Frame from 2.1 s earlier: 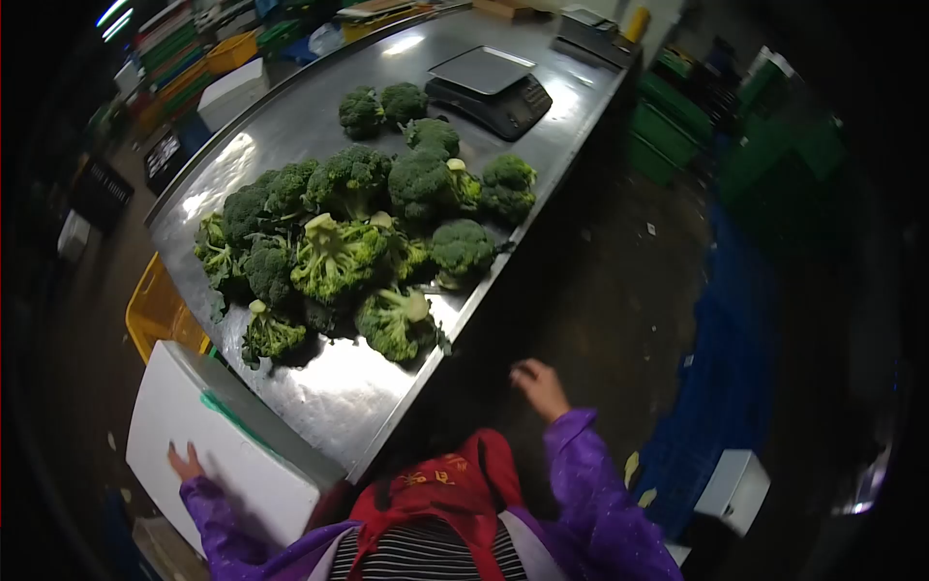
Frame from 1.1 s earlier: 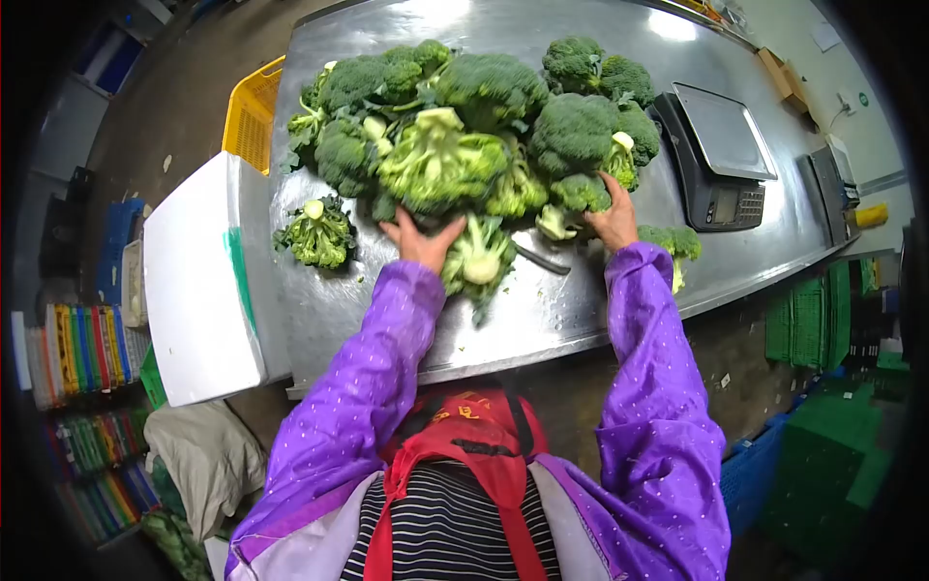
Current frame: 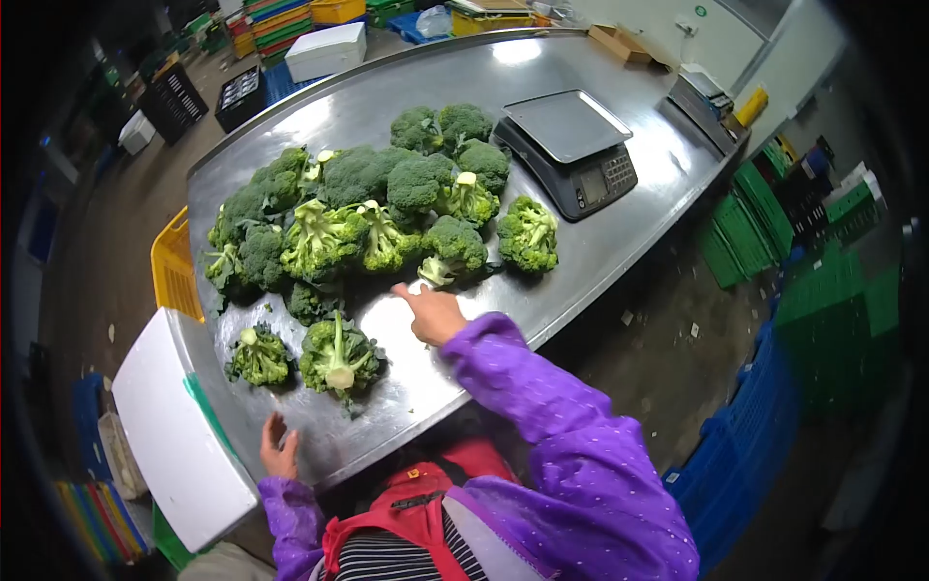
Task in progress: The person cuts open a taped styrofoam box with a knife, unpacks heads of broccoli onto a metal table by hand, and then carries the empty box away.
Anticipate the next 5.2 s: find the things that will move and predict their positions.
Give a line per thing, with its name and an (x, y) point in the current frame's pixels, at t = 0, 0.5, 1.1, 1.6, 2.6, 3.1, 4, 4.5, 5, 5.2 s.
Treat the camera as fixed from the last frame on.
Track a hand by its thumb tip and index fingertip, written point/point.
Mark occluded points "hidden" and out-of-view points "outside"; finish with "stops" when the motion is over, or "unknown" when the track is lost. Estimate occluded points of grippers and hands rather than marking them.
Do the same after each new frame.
curved knife with wooden handle: (402, 360) (393, 407) (186, 333) (190, 342) (256, 480) (274, 511) (251, 526) (253, 531) (245, 535) (223, 554)
white styrofoam lid: (174, 433) (174, 433) (186, 437) (187, 436) (192, 443) stops
white styrofoam box: (211, 392) (211, 392) (184, 436) (197, 429) (229, 486) (246, 510) stops
left hand: (292, 432)/(272, 413) (228, 537)/(214, 543) (193, 539)/(187, 544) (195, 541)/(189, 545) (185, 553)/(183, 546) outside outside outside outside outside
right hand: (422, 317)/(406, 295) (421, 437)/(409, 416) (185, 340)/(192, 347) (187, 352)/(198, 353) (260, 489)/(275, 492) (279, 529)/(288, 533) (247, 528)/(248, 527) (250, 533)/(250, 531) (241, 536)/(243, 534) (216, 557)/(219, 558)

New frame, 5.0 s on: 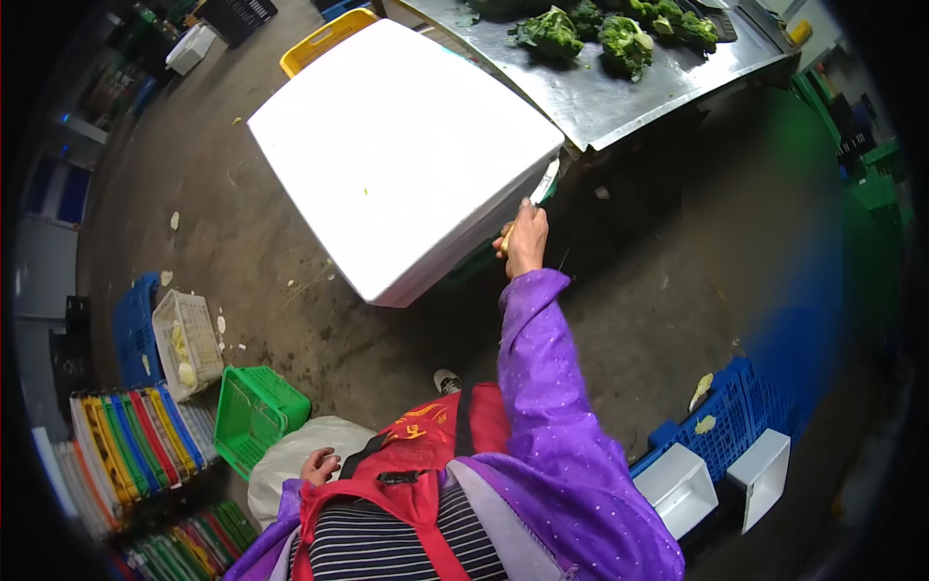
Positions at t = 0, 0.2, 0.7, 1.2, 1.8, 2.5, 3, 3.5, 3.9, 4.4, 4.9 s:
curved knife with wooden handle: (533, 200) (452, 279) (351, 352) (260, 164) (277, 184) (392, 325) (437, 290) (600, 149) (550, 97) (586, 95) (601, 171)
white styrofoam lid: (402, 153) (402, 153) (402, 153) (402, 153) (402, 153) (402, 153) (402, 153) (402, 153) (394, 142) (394, 145) (388, 123)
left hand: (333, 459)/(331, 449) (328, 473)/(327, 464) (379, 488)/(378, 482) (426, 511)/(427, 510) (399, 491)/(402, 487) (342, 443)/(343, 438) (344, 443)/(343, 436) (364, 384)/(359, 378) (365, 268)/(346, 280) (343, 270)/(347, 269) (254, 232)/(268, 221)
right hand: (529, 201)/(518, 213) (444, 282)/(438, 294) (349, 367)/(360, 351) (271, 169)/(284, 164) (291, 197)/(300, 191) (399, 352)/(415, 343) (453, 297)/(469, 278) (625, 150)/(634, 138) (548, 109)/(555, 114) (577, 111)/(578, 117) (593, 182)/(589, 187)

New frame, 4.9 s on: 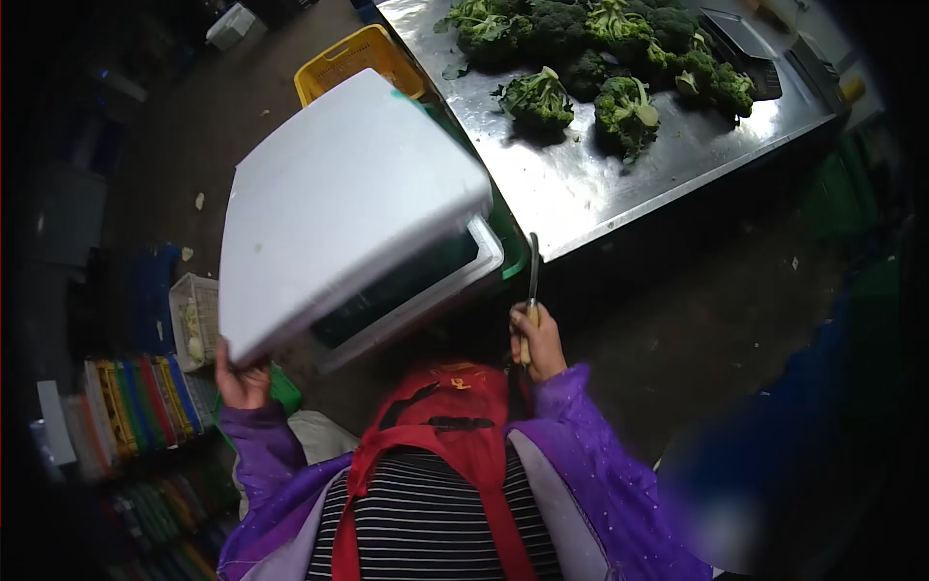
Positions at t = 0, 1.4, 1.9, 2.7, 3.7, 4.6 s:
curved knife with wooden handle: (531, 298) (593, 179) (611, 182) stops
white styrofoam lid: (345, 211) (319, 102) stops
green plastic liner bag: (399, 290) (375, 217) (338, 191) (373, 232) (375, 232) (379, 239)
white paper sheet: hidden hidden hidden (330, 177) (414, 230) (297, 123)
left hand: (220, 341)/(233, 323) (303, 190)/(299, 174) (238, 131)/(233, 130) (336, 236)/(329, 197) (295, 208)/(282, 182) (293, 223)/(277, 186)
right hand: (517, 312)/(517, 311) (594, 189)/(597, 175) (341, 169)/(348, 139) (349, 178)/(341, 157) (444, 233)/(440, 227) (321, 162)/(292, 159)

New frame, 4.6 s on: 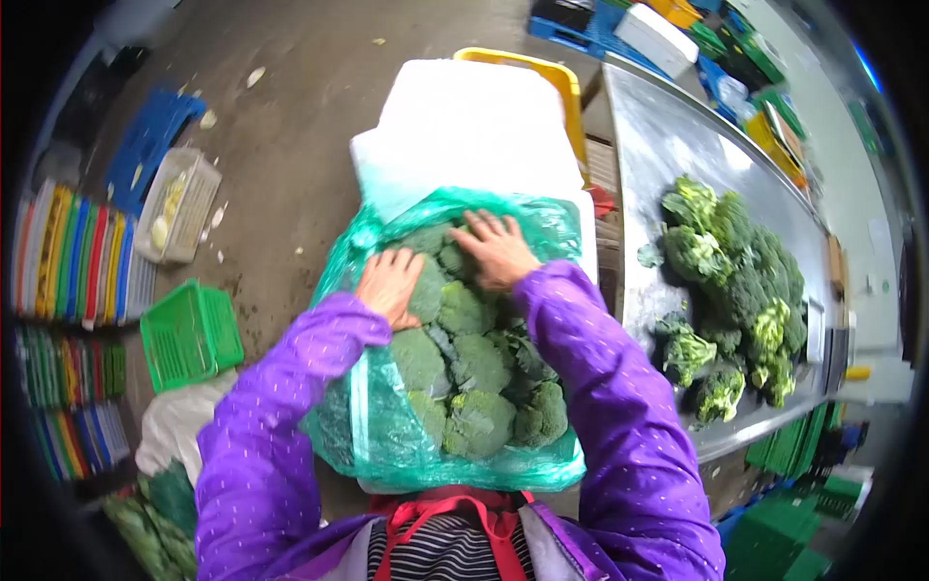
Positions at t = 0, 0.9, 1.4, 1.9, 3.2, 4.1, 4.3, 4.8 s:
broccoli head: (472, 254) (621, 351) (722, 408) (748, 428) hidden hidden hidden hidden
broccoli head: (417, 286) (425, 297) (450, 307) (769, 425) (777, 405) hidden hidden hidden
broccoli head: (462, 308) (462, 308) (462, 308) (462, 308) (479, 332) (770, 393) (780, 393) (777, 383)
broccoli head: (525, 356) (525, 356) (525, 356) (525, 356) (536, 349) (744, 443) (742, 428) (726, 430)
left hand: (414, 320)/(420, 259) (422, 308)/(420, 261) (452, 333)/(442, 285) (768, 442)/(783, 407) (469, 358)/(459, 309) (764, 380)/(767, 347) (766, 403)/(772, 372) (498, 372)/(482, 330)
right hand: (487, 266)/(456, 229) (635, 376)/(644, 353) (733, 431)/(736, 419) (772, 438)/(769, 437) (541, 377)/(530, 360) (757, 469)/(763, 465) (748, 453)/(750, 449) (571, 418)/(573, 379)

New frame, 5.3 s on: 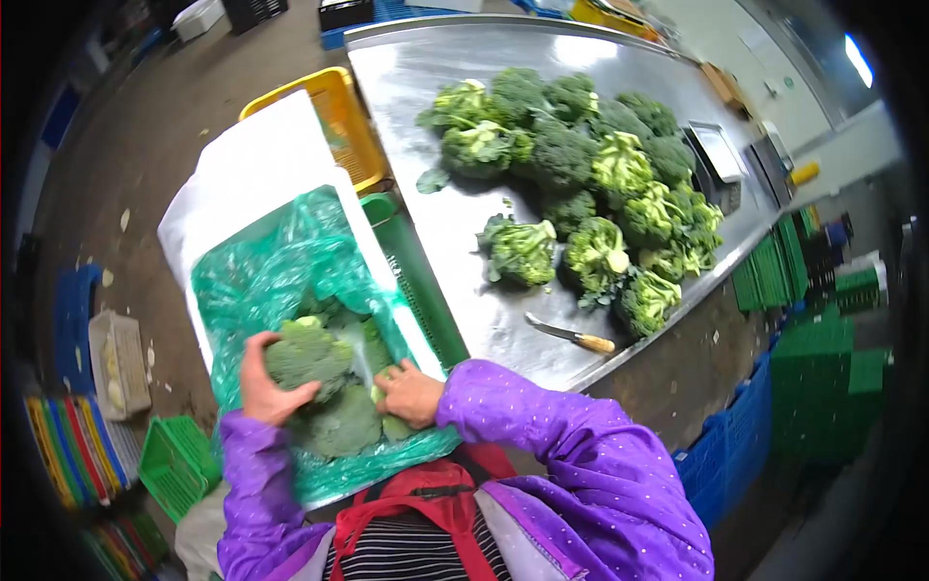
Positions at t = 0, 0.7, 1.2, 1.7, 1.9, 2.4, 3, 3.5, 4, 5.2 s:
broccoli head: (308, 359) (619, 80) hidden hidden hidden (609, 108) (609, 108) hidden hidden hidden
broccoli head: (398, 407) (712, 179) (683, 194) hidden hidden hidden hidden hidden hidden hidden
broccoli head: (343, 421) hidden hidden (343, 429) (357, 425) (677, 189) (674, 151) (666, 147) stops
broccoli head: hidden hidden hidden (274, 394) (274, 382) (283, 383) (509, 156) (577, 107) hidden (575, 106)
broccoli head: hidden hidden hidden hidden hidden hidden hidden hidden (361, 410) (436, 369)
broccoli head: (303, 433) (303, 433) (303, 433) (303, 433) (303, 433) (303, 433) (303, 433) (314, 435) (326, 436) (282, 419)
left hand: (313, 385)/(275, 337) (650, 76)/(590, 38) (407, 307)/(401, 292) (297, 418)/(271, 389) (289, 401)/(273, 351) (289, 415)/(264, 358) (514, 191)/(454, 93) (562, 122)/(527, 103) (324, 436)/(309, 409) (271, 456)/(240, 407)
right hand: (409, 417)/(389, 409) (732, 194)/(731, 195) (692, 206)/(710, 199) (362, 441)/(339, 411) (381, 434)/(366, 399) (719, 207)/(708, 191) (695, 180)/(698, 183) (693, 320)/(690, 312) (357, 412)/(347, 393) (462, 391)/(450, 316)

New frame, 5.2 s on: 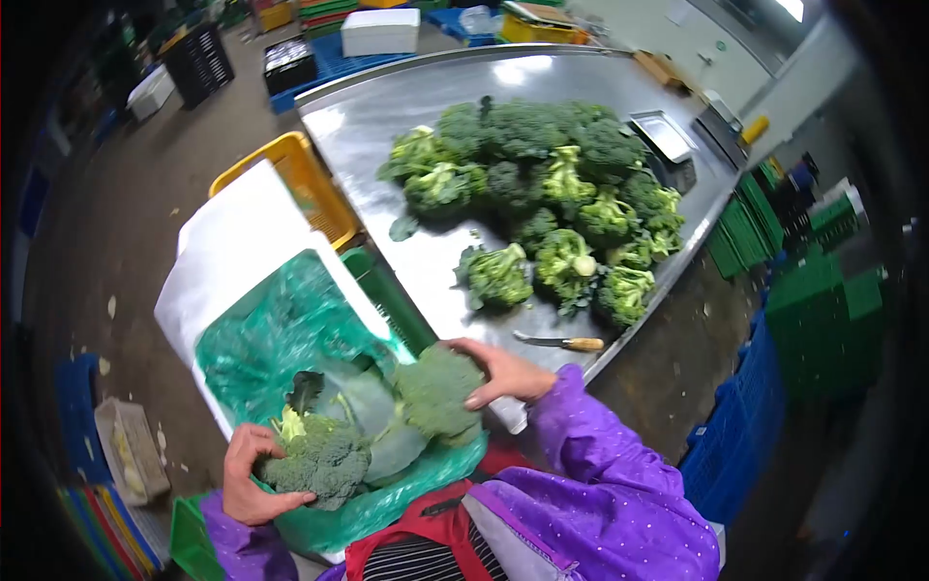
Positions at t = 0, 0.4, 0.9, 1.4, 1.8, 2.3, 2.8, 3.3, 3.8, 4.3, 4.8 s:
translucent damp paper sheet: (366, 414) (366, 414) (366, 414) (366, 414) (353, 430) (344, 436) (499, 400) stops
broccoli head: (440, 392) (693, 235) (691, 219) hidden hidden hidden hidden hidden hidden hidden hidden
broccoli head: (315, 459) (662, 212) (677, 243) (665, 260) (665, 245) (628, 340) (628, 340) (628, 340) (596, 392) (614, 396) (710, 216)
left hand: (309, 496)/(274, 457) (612, 233)/(594, 215) (659, 246)/(654, 220) (503, 315)/(498, 296) (359, 477)/(323, 460) (309, 461)/(301, 459) (360, 375)/(349, 347) (571, 368)/(548, 340) (515, 373)/(485, 356) (547, 395)/(524, 375) (586, 375)/(573, 354)
right hand: (467, 407)/(443, 345) (697, 249)/(711, 228) (693, 285)/(693, 269) (695, 279)/(688, 275) (692, 252)/(682, 253) (478, 359)/(467, 337) (677, 396)/(669, 406) (612, 411)/(627, 414) (597, 391)/(604, 391) (629, 402)/(627, 401) (723, 244)/(720, 236)

